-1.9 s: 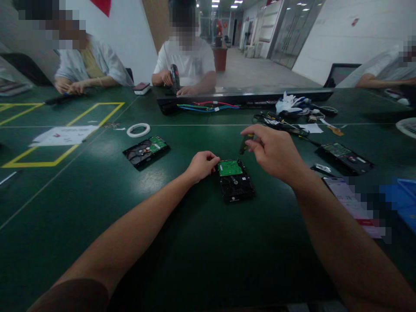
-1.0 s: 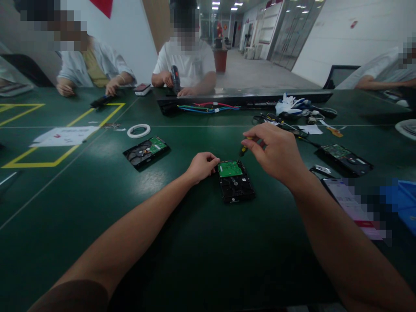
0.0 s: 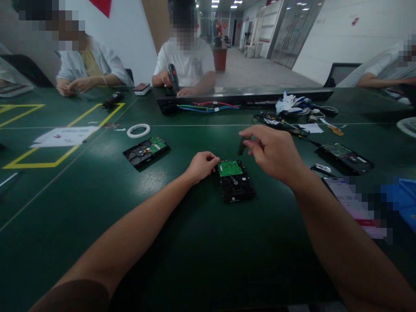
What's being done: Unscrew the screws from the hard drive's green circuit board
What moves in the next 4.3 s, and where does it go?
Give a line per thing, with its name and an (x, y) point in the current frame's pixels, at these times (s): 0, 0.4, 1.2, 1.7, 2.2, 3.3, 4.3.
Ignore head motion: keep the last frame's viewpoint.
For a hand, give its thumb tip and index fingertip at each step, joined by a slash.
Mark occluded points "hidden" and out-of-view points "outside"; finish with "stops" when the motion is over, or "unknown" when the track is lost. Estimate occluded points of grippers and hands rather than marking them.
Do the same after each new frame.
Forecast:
left hand: (218, 159)/(218, 162) (218, 159)/(218, 162) (219, 159)/(218, 163) (224, 162)/(221, 161) (225, 166)/(222, 163) stops

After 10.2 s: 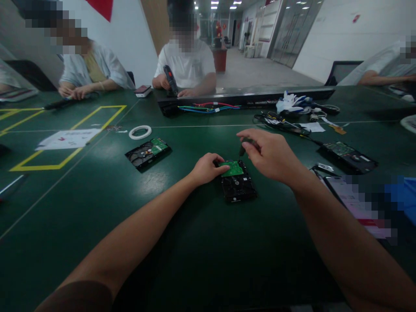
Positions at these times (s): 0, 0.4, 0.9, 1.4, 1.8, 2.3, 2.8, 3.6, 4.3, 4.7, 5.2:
right hand: (247, 143)/(237, 136) (244, 143)/(248, 136) (250, 143)/(238, 134) (244, 144)/(244, 139) (249, 144)/(241, 133) (246, 146)/(239, 141) (248, 143)/(243, 140) (244, 148)/(238, 145) (244, 144)/(241, 141) (243, 145)/(239, 141) (244, 141)/(243, 140)

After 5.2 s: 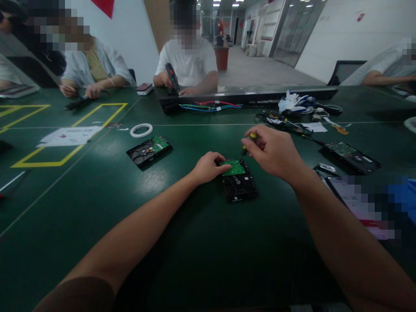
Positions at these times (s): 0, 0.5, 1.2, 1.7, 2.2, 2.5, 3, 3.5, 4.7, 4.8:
right hand: (246, 140)/(245, 139) (248, 143)/(243, 136) (254, 143)/(242, 137) (244, 144)/(248, 142) (253, 143)/(243, 135) (250, 141)/(245, 135) (250, 137)/(245, 133) (253, 137)/(246, 131) stops

